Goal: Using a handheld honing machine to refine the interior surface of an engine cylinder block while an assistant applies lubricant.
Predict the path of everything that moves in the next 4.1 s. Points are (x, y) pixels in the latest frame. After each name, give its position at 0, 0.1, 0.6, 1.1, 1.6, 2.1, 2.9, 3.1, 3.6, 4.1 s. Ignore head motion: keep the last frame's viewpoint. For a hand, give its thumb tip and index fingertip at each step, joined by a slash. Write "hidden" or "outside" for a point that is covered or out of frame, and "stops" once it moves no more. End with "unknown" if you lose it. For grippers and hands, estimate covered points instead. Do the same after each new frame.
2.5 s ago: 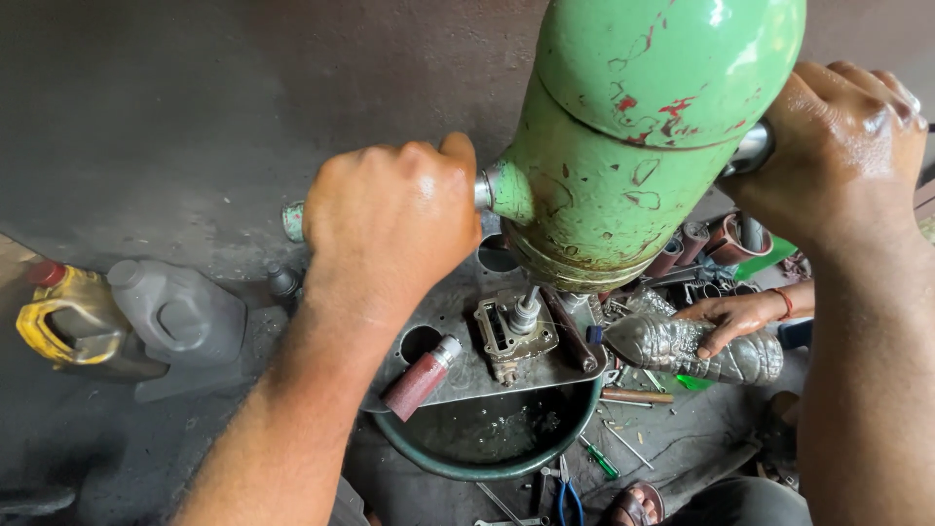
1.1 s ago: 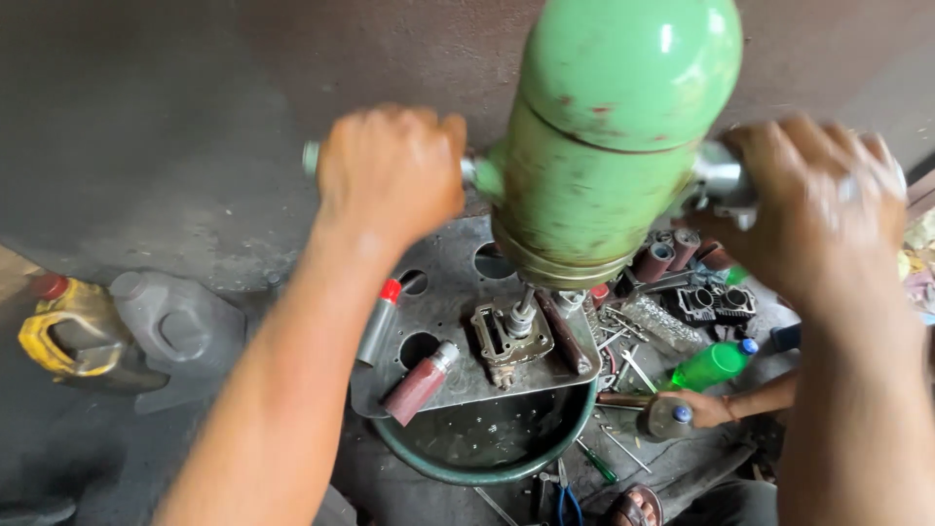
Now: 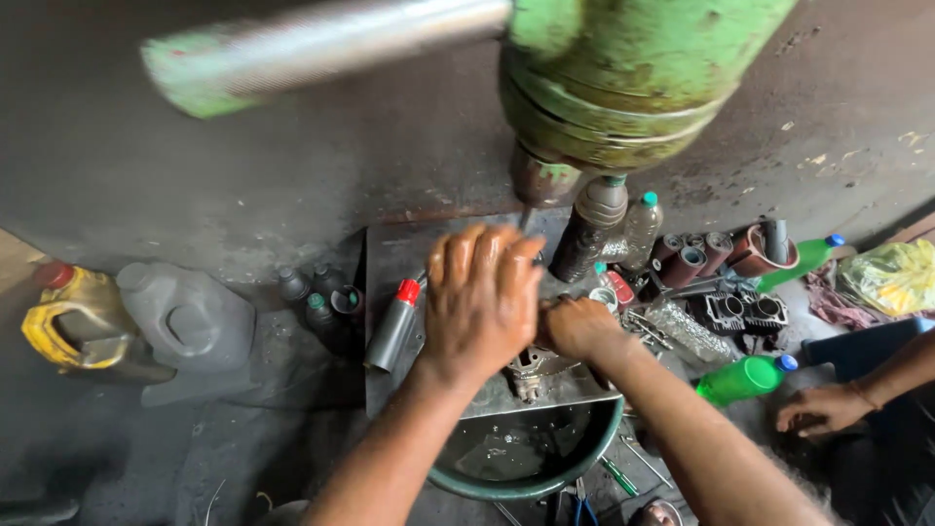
silver-topped honing head: hidden hidden (545, 282) (498, 299) (461, 312) (464, 332) stops
dark bottle with teal cap: (589, 231) (589, 231) (589, 231) (650, 238) (728, 246) (700, 428) (749, 416) (738, 406) (707, 393) (709, 391)
left hand: (534, 270)/(532, 238) (510, 315)/(506, 283) (548, 318)/(523, 274) (445, 309)/(431, 277) (469, 314)/(451, 295) (502, 347)/(508, 343) (510, 349)/(511, 354) (510, 339)/(511, 348) (513, 311)/(517, 311) (566, 322)/(567, 295)
right hand: (537, 336)/(553, 320) (543, 332)/(533, 321) (595, 264)/(595, 216) (570, 252)/(569, 233) (686, 268)/(733, 217) (655, 415)/(636, 360) (695, 405)/(676, 358) (687, 396)/(670, 349) (667, 403)/(673, 349) (675, 391)/(675, 338)

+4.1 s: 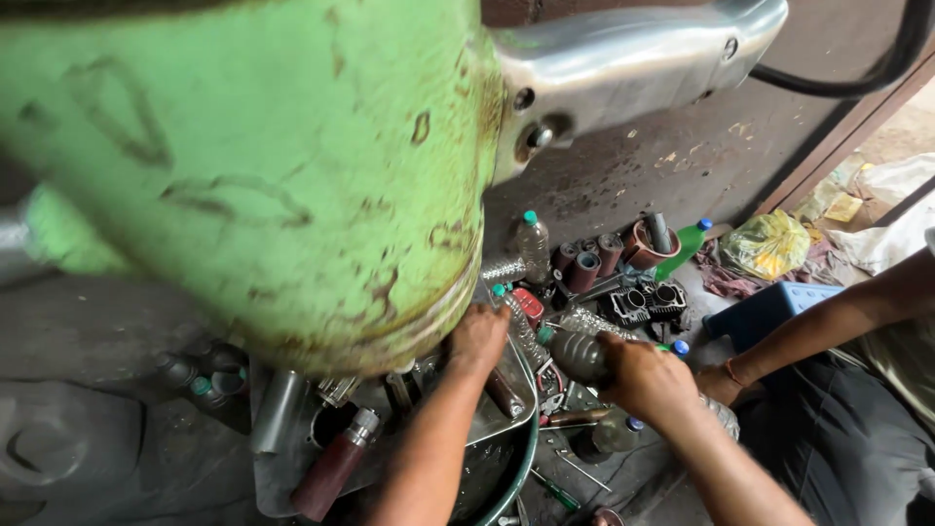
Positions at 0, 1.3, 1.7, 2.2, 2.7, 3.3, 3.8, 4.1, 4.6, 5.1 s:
dark bottle with teal cap: (636, 380) (645, 396) (645, 395) (645, 406) (648, 414) (600, 345) (589, 332) (572, 327) (566, 317) (517, 281)
small silver piston: hidden (465, 353) (460, 361) (471, 368) (466, 379) (462, 333) (464, 355) (461, 363) (457, 380) hidden
left hand: (502, 334)/(499, 307) (462, 353)/(461, 337) (445, 330)/(466, 333) (489, 348)/(479, 346) (484, 362)/(472, 358) (462, 342)/(467, 321) (468, 372)/(458, 356) (472, 391)/(457, 376) (455, 440)/(446, 409) (449, 451)/(439, 417)
right hand: (605, 386)/(598, 333) (602, 385)/(575, 350) (598, 386)/(576, 352) (597, 401)/(584, 368) (594, 407)/(580, 369) (578, 366)/(595, 307) (567, 357)/(585, 297) (557, 350)/(574, 298) (547, 342)/(582, 283) (498, 296)/(530, 251)

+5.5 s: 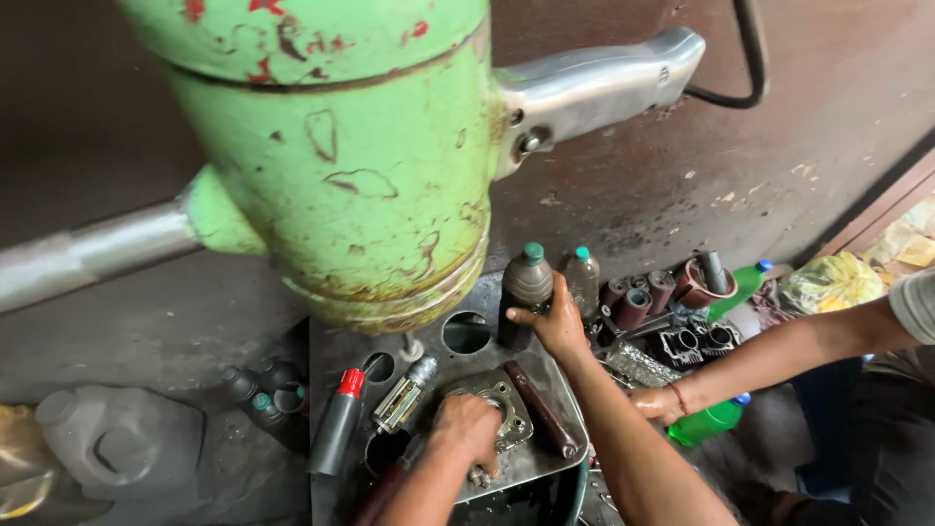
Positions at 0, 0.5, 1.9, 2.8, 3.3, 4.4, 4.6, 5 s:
red-topped honing head: (351, 384) hidden (361, 384) hidden hidden (394, 353) (450, 363) (544, 336)
grey metal sleeve tube: (335, 434) hidden hidden hidden (361, 400) (389, 404) (440, 422) (418, 389)
left hand: (489, 477)/(472, 441) (486, 381)/(475, 351) (406, 387)/(393, 383) (410, 375)/(392, 359) (440, 435)/(410, 403) (407, 403)/(380, 396) (455, 411)/(457, 390) (433, 406)/(415, 359)
right hand: (512, 313)/(548, 271) (504, 402)/(514, 361) (562, 455)/(536, 423) (521, 449)/(504, 408) (539, 407)/(528, 382) (496, 409)/(506, 388) (479, 374)/(469, 382) (586, 304)/(544, 321)

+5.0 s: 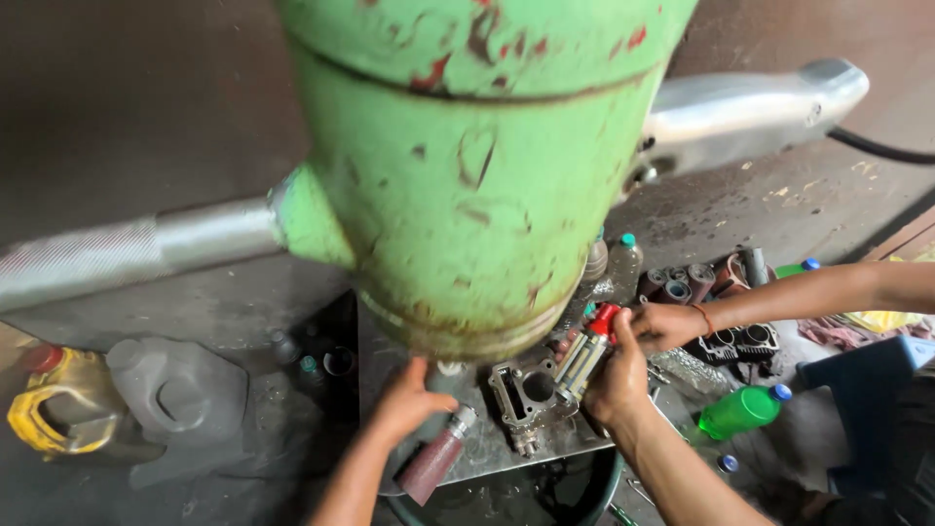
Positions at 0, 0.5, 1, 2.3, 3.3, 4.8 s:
red-topped honing head: (589, 348) (545, 363) (505, 376) (525, 340) hidden hidden
grey metal sleeve tube: (441, 387) (417, 361) (393, 334) stops
left hand: (452, 403)/(436, 352) (427, 386)/(418, 368) (536, 403)/(532, 380) (540, 367)/(522, 337) (540, 380)/(522, 331) (579, 388)/(555, 353)
right hand: (626, 310)/(577, 324) (576, 327)/(556, 325) (576, 347)/(544, 346) (585, 335)/(609, 298) (523, 356)/(510, 328) (580, 393)/(569, 377)

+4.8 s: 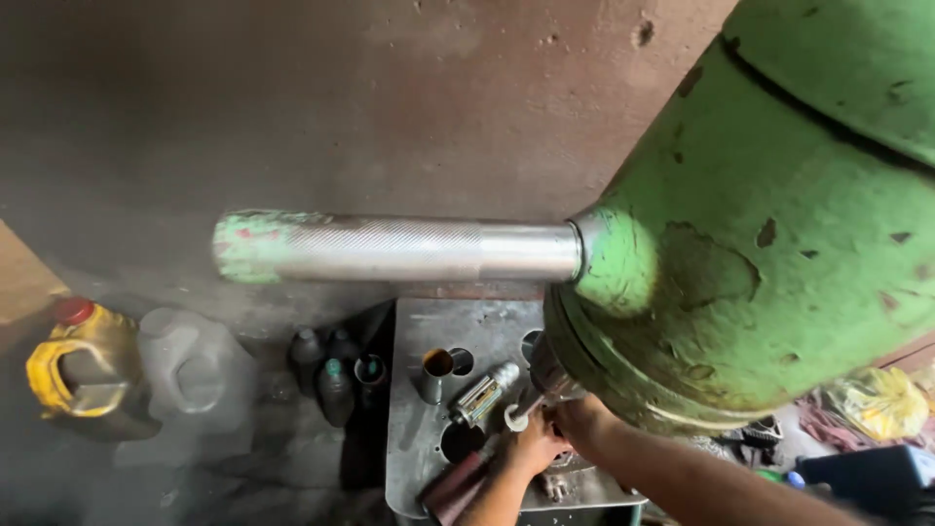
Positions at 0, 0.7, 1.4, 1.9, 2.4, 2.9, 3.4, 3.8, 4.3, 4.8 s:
green honing machine: (760, 219) (760, 219) (760, 219) (684, 180) (686, 234) (685, 234) (826, 235) (790, 236) (756, 231) (741, 231)
red-topped honing head: hidden hidden (601, 475) (601, 475) (620, 466) (641, 456) (663, 446) (635, 445) (613, 426) (611, 420)
left hand: (582, 444)/(560, 403) (568, 434)/(539, 375) (558, 394)/(530, 321) (613, 345)/(586, 279) (630, 348)/(608, 315) (599, 349)/(594, 319) (544, 234)/(542, 223) (546, 259)/(530, 248) (537, 246)/(527, 249) (527, 240)/(518, 247)
right hand: (581, 448)/(570, 429) (582, 456)/(577, 435) (587, 429)/(582, 413) (754, 309)/(828, 168) (732, 356)/(829, 326) (761, 346)/(844, 294) (791, 340)/(857, 250) (825, 280)/(829, 223) (785, 266)/(810, 202) (784, 262)/(802, 198)

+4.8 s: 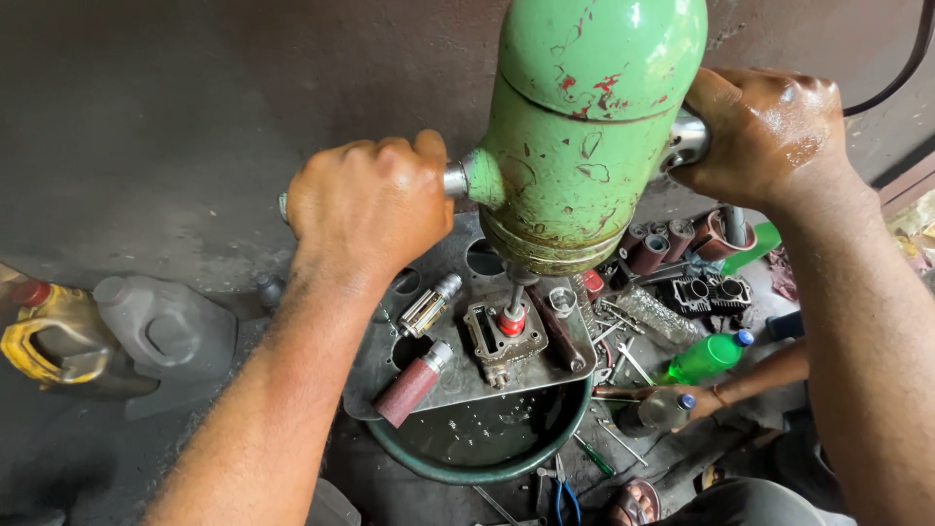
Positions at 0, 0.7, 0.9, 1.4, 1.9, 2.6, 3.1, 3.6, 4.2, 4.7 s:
green honing machine: (584, 131) (580, 139) (583, 142) (583, 147) (582, 157) (580, 170) (592, 149) (599, 128) (597, 107) (593, 129)
red-topped honing head: (511, 321) (517, 326) (522, 333) (530, 336) (531, 332) (532, 334) (524, 328) (516, 317) stops
left hand: (422, 172)/(412, 179) (423, 187)/(413, 191) (424, 189)/(415, 197) (428, 190)/(419, 202) (432, 200)/(424, 210) (434, 203)/(427, 207) (431, 189)/(419, 189) (424, 168)/(412, 173) (413, 139)/(409, 136) (417, 169)/(411, 177)
right hand: (680, 163)/(689, 98) (682, 174)/(686, 105) (685, 178)/(692, 111) (701, 185)/(706, 124) (696, 186)/(702, 126) (699, 203)/(696, 138) (711, 191)/(705, 119) (702, 158)/(710, 93) (702, 141)/(711, 67) (692, 164)/(698, 91)

